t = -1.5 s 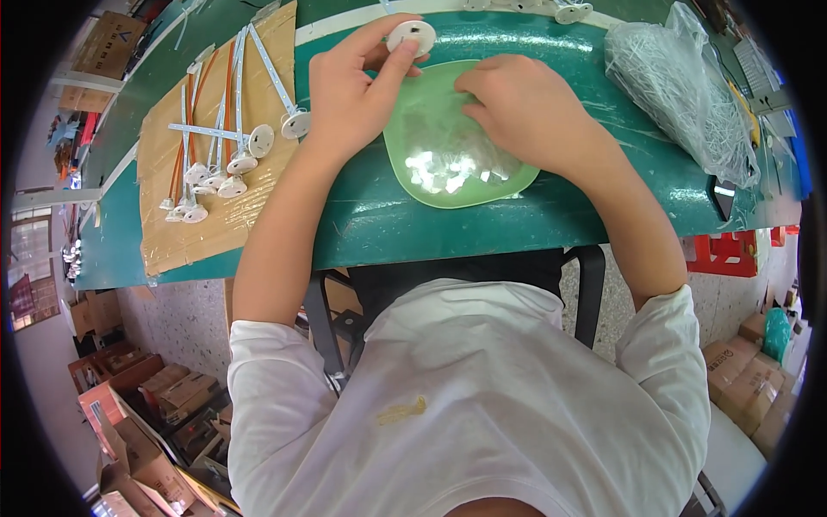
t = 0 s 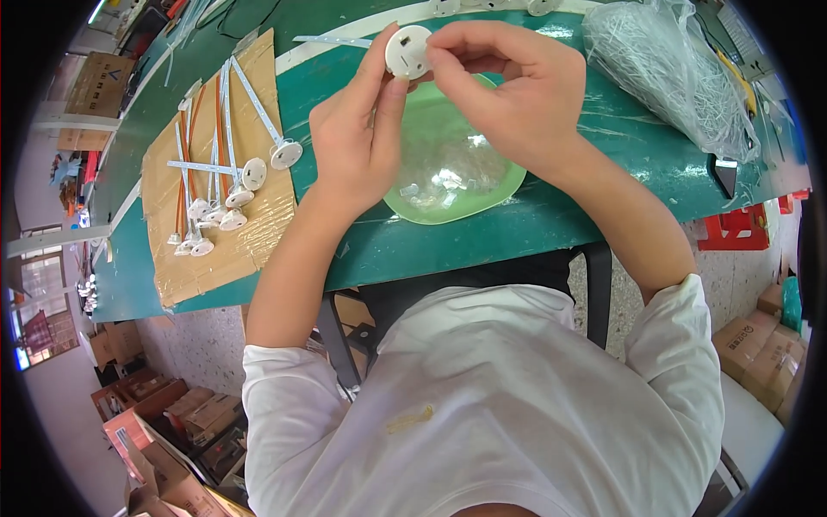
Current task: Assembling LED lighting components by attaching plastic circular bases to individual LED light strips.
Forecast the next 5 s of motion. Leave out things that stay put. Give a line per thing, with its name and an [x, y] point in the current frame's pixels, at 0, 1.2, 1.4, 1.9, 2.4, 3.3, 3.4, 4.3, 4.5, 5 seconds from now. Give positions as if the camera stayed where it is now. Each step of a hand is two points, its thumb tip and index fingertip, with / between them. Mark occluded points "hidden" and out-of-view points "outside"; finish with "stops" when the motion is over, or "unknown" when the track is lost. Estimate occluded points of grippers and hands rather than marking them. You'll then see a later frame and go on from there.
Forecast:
LED strip with round white base: [408, 52] [412, 59] [403, 57] [232, 87] hidden hidden hidden hidden hidden hidden
LED strip with round white base: hidden hidden hidden [445, 0] [445, 0] [434, 32] [433, 44] [402, 64] [394, 80] [364, 61]
left hand: [404, 79]/[395, 22] [394, 85]/[397, 37] [401, 81]/[397, 31] [232, 100]/[237, 75] [228, 140]/[217, 114] [428, 49]/[426, 38] [428, 66]/[425, 56] [403, 82]/[397, 64] [405, 78]/[415, 25] [390, 61]/[386, 30]
right hand: [439, 60]/[437, 38] [430, 68]/[427, 59] [425, 78]/[414, 62] [443, 48]/[425, 36] [435, 57]/[430, 47] [447, 37]/[453, 15] [445, 50]/[447, 30] [437, 65]/[428, 53] [428, 82]/[421, 68] [413, 143]/[416, 132]

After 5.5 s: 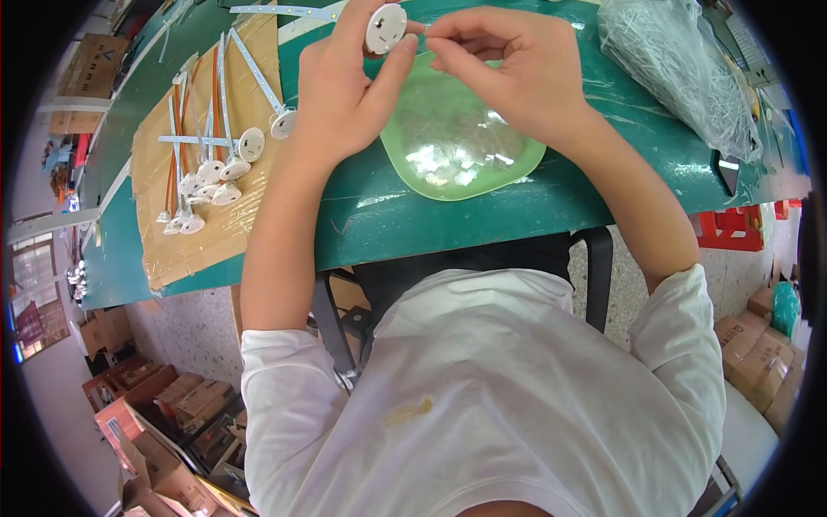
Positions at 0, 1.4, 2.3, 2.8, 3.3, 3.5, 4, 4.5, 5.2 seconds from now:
LED strip with round white base: [385, 28] [409, 42] hidden hidden hidden hidden hidden hidden hidden
LED strip with round white base: [284, 123] [284, 123] [284, 123] [262, 132] [234, 162] [227, 162] [231, 166] stops
bunch of white and orange LED strips: outside outside outside outside outside outside outside outside [401, 14]
left hand: [417, 44]/outside [429, 67]/outside [247, 111]/[245, 107] [263, 140]/[251, 136] [238, 169]/[229, 157] [250, 164]/[229, 153] [287, 86]/[268, 85] [368, 21]/[344, 1] [390, 37]/[377, 14]
right hand: [444, 47]/[440, 38] [442, 59]/[448, 46] [450, 32]/[449, 25] [450, 46]/[456, 37] [436, 64]/[443, 60] [442, 52]/[449, 47] outside outside outside

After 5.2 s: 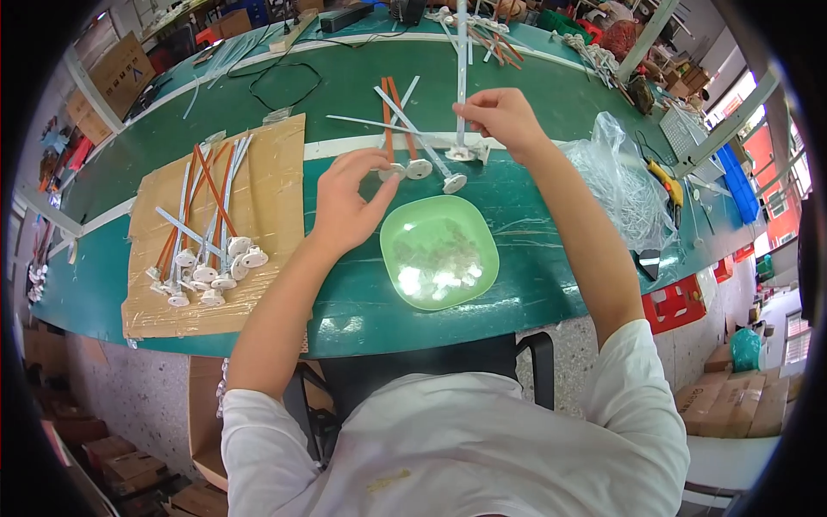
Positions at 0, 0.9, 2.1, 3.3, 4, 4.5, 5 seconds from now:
LED strip with round white base: [460, 150] [413, 182] [380, 154] [398, 171] [427, 183] [410, 175] [424, 183]
left hand: [398, 182]/[391, 160] [410, 193]/[419, 172] [357, 166]/[363, 148] [381, 172]/[390, 149] [400, 187]/[410, 159] [388, 182]/[396, 154] [417, 202]/[423, 171]
right hand: [457, 108]/[464, 116] [428, 199]/[433, 178] [432, 240]/[428, 230] [430, 205]/[422, 195] [444, 204]/[445, 194] [435, 208]/[431, 201] [436, 199]/[432, 191]

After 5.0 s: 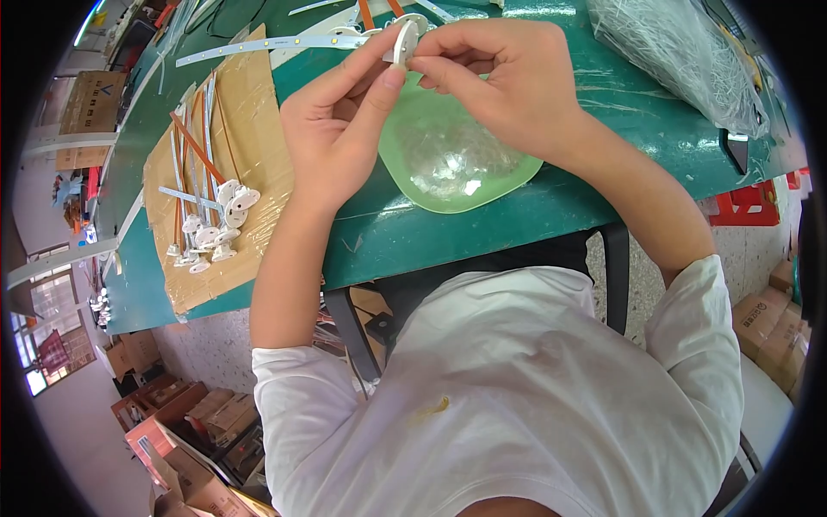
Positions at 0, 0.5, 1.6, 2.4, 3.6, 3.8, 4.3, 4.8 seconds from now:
LED strip with round white base: [403, 45] [401, 56] [196, 112] [176, 190] [190, 204] hidden hidden hidden
LED strip with round white base: hidden outside outside outside outside outside [431, 29] [404, 59]
left hand: [400, 72]/[397, 30] [390, 84]/[391, 30] [196, 116]/[201, 92] [174, 195]/[177, 178] [198, 207]/[196, 184] [197, 212]/[191, 190] [424, 38]/[446, 27] [381, 63]/[418, 43]
right hand: [429, 62]/[421, 53] [435, 76]/[418, 61] [453, 22]/[447, 9] outside [495, 7]/outside [465, 8]/outside [442, 46]/[435, 20] [437, 59]/[422, 46]

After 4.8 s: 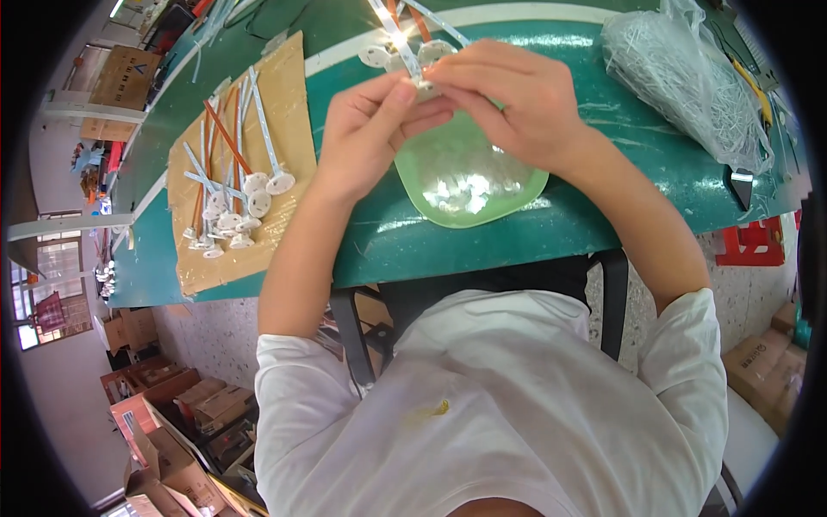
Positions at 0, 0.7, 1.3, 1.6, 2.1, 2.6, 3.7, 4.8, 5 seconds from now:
LED strip with round white base: [423, 85] [366, 59] [397, 62] [401, 63] [403, 63] [403, 68] [397, 84] [414, 95] [409, 94]
left hand: [404, 85]/[440, 68] [344, 57]/[363, 51] [399, 69]/[422, 69] [403, 70]/[427, 62] [376, 68]/[405, 56] [371, 66]/[409, 45] [352, 91]/[373, 45] [378, 113]/[392, 52] [396, 114]/[408, 45]
right hand: [454, 85]/[441, 73] [455, 135]/[445, 125] [466, 155]/[458, 145] [457, 140]/[447, 131] [444, 106]/[434, 93] [447, 116]/[429, 105] [441, 103]/[436, 85] [448, 107]/[439, 99] [442, 107]/[435, 99]

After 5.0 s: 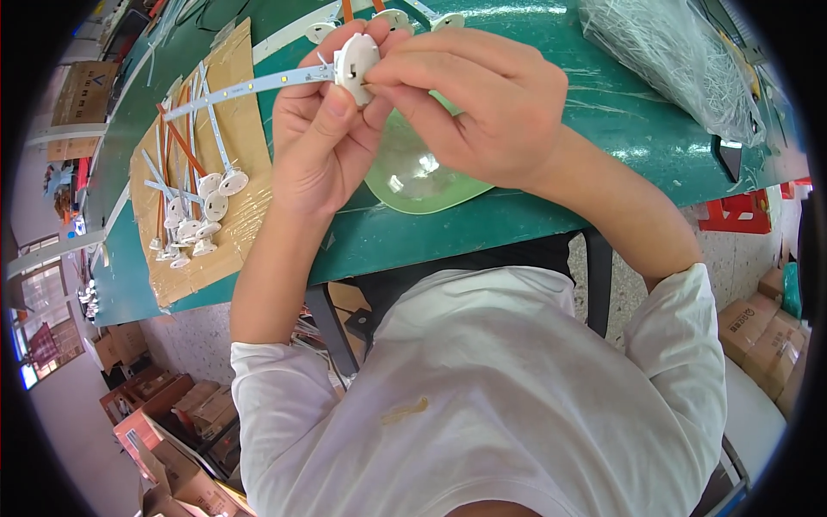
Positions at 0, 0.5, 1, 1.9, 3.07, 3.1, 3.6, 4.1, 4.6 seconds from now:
LED strip with round white base: [354, 69] [376, 58] [333, 61] hidden hidden hidden hidden hidden hidden
LED strip with round white base: [447, 22] [447, 22] [447, 22] [430, 10] [374, 62] [374, 62] [368, 53] [348, 49] [347, 40]
left hand: [337, 93]/[354, 15] [366, 77]/[350, 3] [335, 80]/outside [302, 77]/[294, 53] [383, 78]/[389, 36] [380, 77]/[387, 39] [371, 66]/[380, 24] [353, 69]/[326, 1] [326, 34]/[348, 14]
right hand: [394, 79]/[383, 70] [400, 84]/[391, 74] [407, 68]/[422, 62] [443, 20]/outside [415, 59]/[407, 46] [418, 67]/[406, 46] [395, 49]/[382, 39] [430, 128]/[420, 117] [445, 135]/[439, 129]

